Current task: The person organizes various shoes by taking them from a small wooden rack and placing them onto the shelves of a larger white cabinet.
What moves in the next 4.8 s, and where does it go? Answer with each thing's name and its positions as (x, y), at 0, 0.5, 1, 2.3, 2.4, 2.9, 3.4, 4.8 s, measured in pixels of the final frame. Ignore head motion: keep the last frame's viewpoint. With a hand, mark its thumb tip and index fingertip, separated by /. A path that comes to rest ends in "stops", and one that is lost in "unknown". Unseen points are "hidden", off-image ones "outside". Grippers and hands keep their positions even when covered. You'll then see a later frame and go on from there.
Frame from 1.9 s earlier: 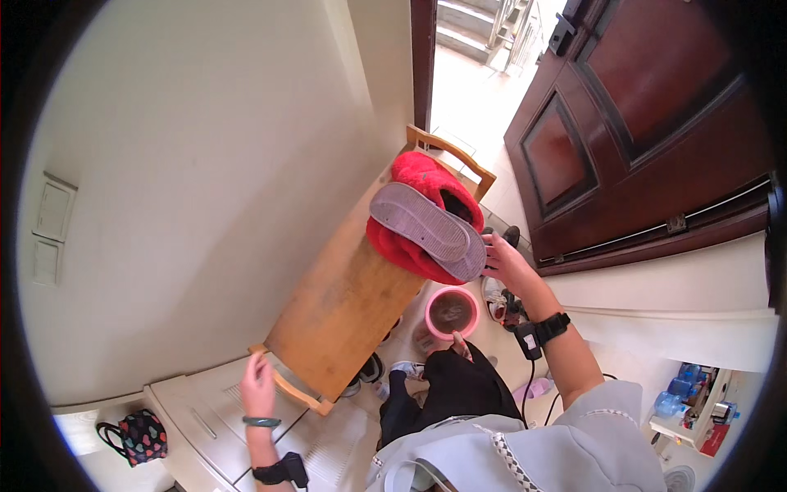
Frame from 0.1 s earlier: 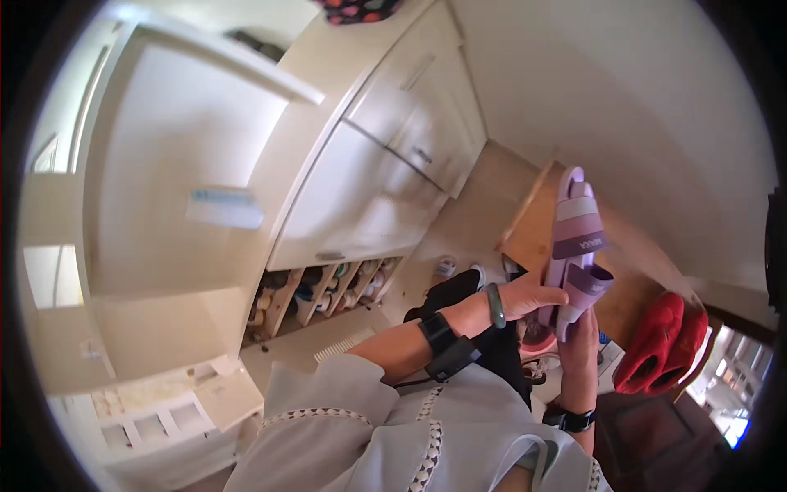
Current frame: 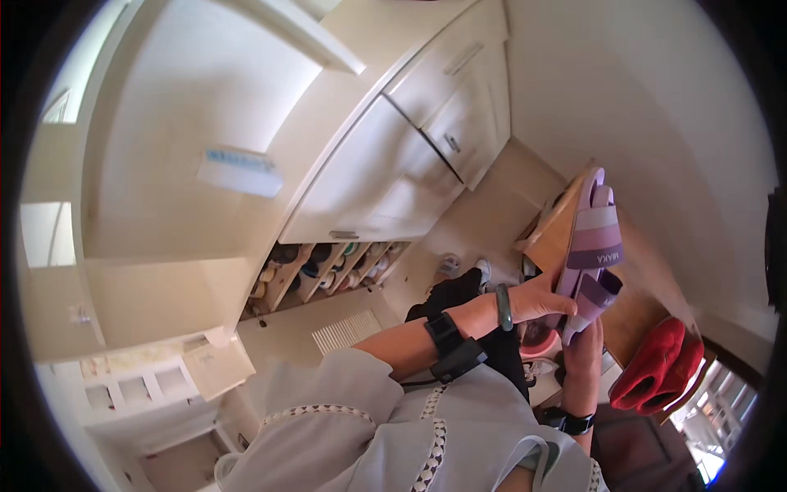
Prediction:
pair of purple striped slippers: (592, 256) (488, 206) (455, 204) (491, 338) (484, 341) (470, 372) (487, 363) (465, 245)
white louvered cabinet door: (375, 178) (375, 178) (375, 178) (384, 183) (388, 182) (401, 173) (444, 177) (516, 198)
left hand: (577, 311)/(587, 264) (448, 245)/(492, 220) (422, 249)/(461, 224) (326, 218)/(313, 225) (327, 219)/(315, 225) (370, 239)/(360, 241) (462, 268)/(446, 263) (442, 202)/(426, 195)
right hand: (568, 313)/(573, 294) (535, 266)/(516, 242) (479, 259)/(466, 246) (527, 358)/(522, 347) (521, 360)/(516, 349) (501, 385)/(500, 377) (496, 365)/(496, 359) (484, 261)/(482, 252)

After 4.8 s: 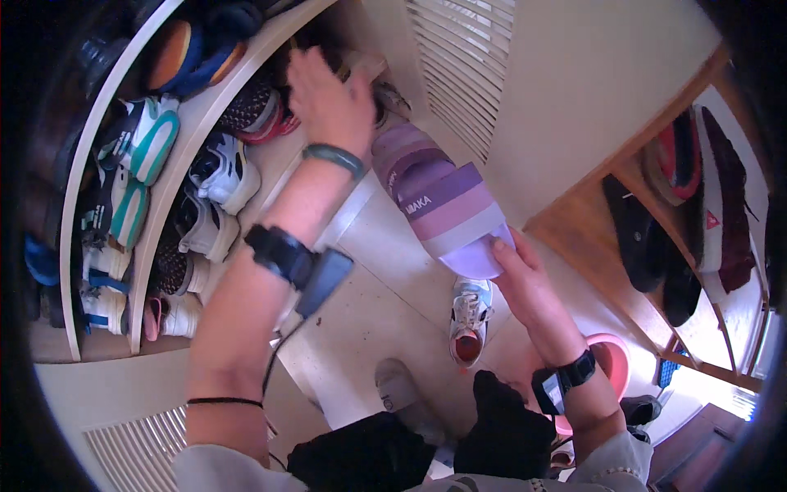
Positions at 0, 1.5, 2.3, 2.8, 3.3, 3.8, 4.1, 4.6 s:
pair of purple striped slippers: (437, 203) (330, 52) (310, 48) (303, 51) (305, 48) stops
left hand: (360, 69)/(313, 48) (345, 85)/(326, 58) (355, 87)/(332, 54) (354, 190)/(358, 158) (395, 344)/(400, 327) (404, 340)/(409, 322) (400, 339)/(404, 313) (418, 365)/(421, 341)
right hand: (498, 239)/(483, 223) (351, 62)/(377, 31) (318, 65)/(335, 35) (317, 51)/(322, 29) (327, 48)/(337, 15) (459, 310)/(452, 294) (556, 319)/(551, 298) (646, 399)/(643, 380)

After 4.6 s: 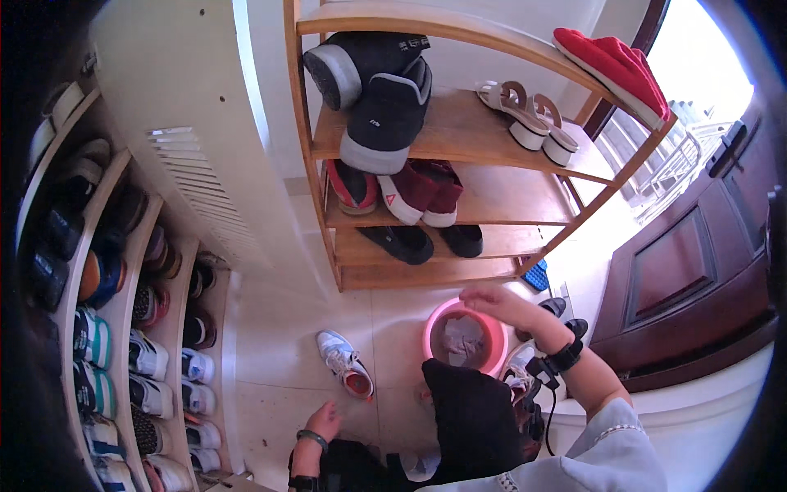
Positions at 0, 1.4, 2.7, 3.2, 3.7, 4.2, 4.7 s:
red patterned slipper: (352, 186) (351, 182) (445, 283) (606, 283) (601, 229) stops
maroon sneaker: (406, 191) (428, 195) stops
right hand: (471, 306)/(462, 300) (372, 226)/(371, 195) (503, 313)/(489, 301) (628, 289)/(625, 287) (498, 326)/(492, 320) (449, 163)/(454, 128) (396, 59)/(404, 62)

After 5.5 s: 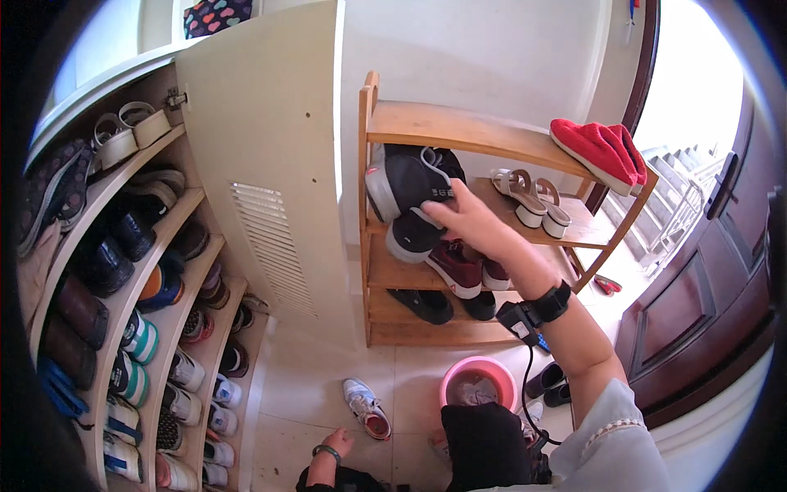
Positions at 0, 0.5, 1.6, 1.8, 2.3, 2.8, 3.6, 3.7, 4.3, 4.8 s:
pair of black sneakers with gray soles: (416, 197) (432, 232) (356, 421) (333, 416) (330, 414) (312, 417) (293, 434) stops
left hand: (354, 440)/(346, 430) (355, 440)/(346, 431) (318, 439)/(339, 414) (307, 441)/(321, 415) (311, 446)/(324, 422) (259, 446)/(247, 453) (262, 438)/(246, 438) (268, 432)/(251, 431) (306, 423)/(292, 419) (308, 436)/(294, 430)
right hand: (425, 208)/(437, 197) (469, 255)/(471, 232) (378, 441)/(357, 447) (357, 435)/(329, 439) (365, 441)/(343, 437) (320, 431)/(308, 421) (317, 393)/(307, 385) (340, 373)/(331, 363) (451, 344)/(446, 333) (426, 298)/(431, 291)

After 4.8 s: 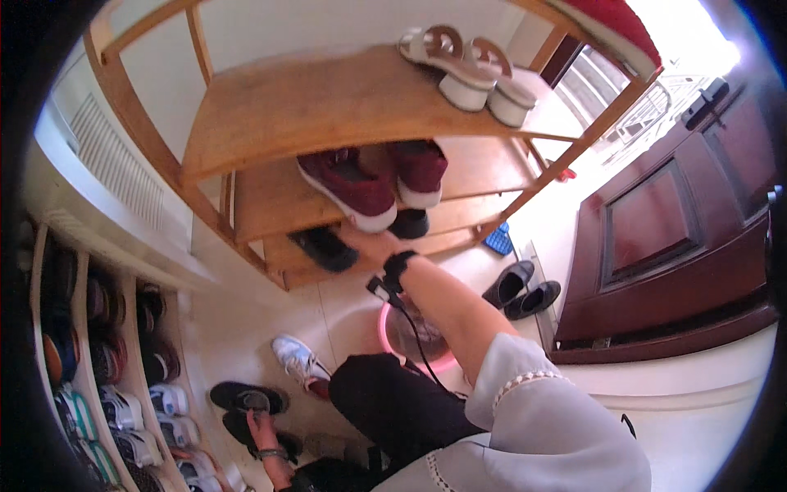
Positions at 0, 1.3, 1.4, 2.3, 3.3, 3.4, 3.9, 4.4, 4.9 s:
white heeled sandal: (445, 65) (460, 68) (459, 67) (335, 185) (255, 394) (251, 399) (243, 415) (242, 418) (247, 413)
white heeled sandal: (498, 80) (506, 97) (504, 96) (375, 165) (241, 362) (239, 369) (243, 383) stops
left hand: (264, 413)/(251, 407) (278, 406)/(264, 403) (278, 407)/(265, 404) (282, 401)/(269, 398) (277, 407)/(277, 395) (274, 403)/(275, 390) (247, 418)/(251, 402) (264, 420)/(259, 409) (263, 419)/(256, 406)
right hand: (338, 221)/(345, 208) (467, 51)/(481, 53) (467, 50)/(480, 51) (402, 158)/(388, 140) (252, 374)/(263, 363) (251, 379)/(261, 369) (245, 384)/(251, 381) (242, 383)/(250, 380) (248, 380)/(250, 380)

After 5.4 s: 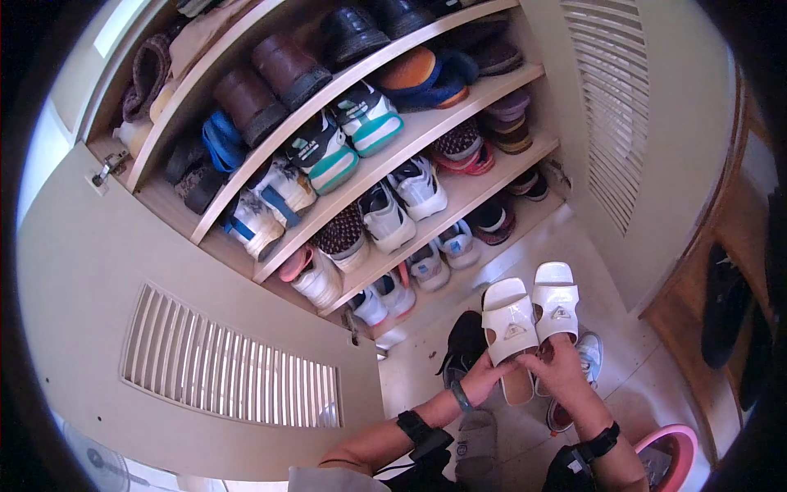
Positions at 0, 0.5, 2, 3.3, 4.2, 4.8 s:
white heeled sandal: (510, 335) (523, 342) (121, 419) hidden hidden hidden
pair of dark shoes with pink-dotted soles: outside outside outside (255, 22) outside hidden
left hand: (514, 363)/(519, 343) (529, 384)/(526, 352) unknown

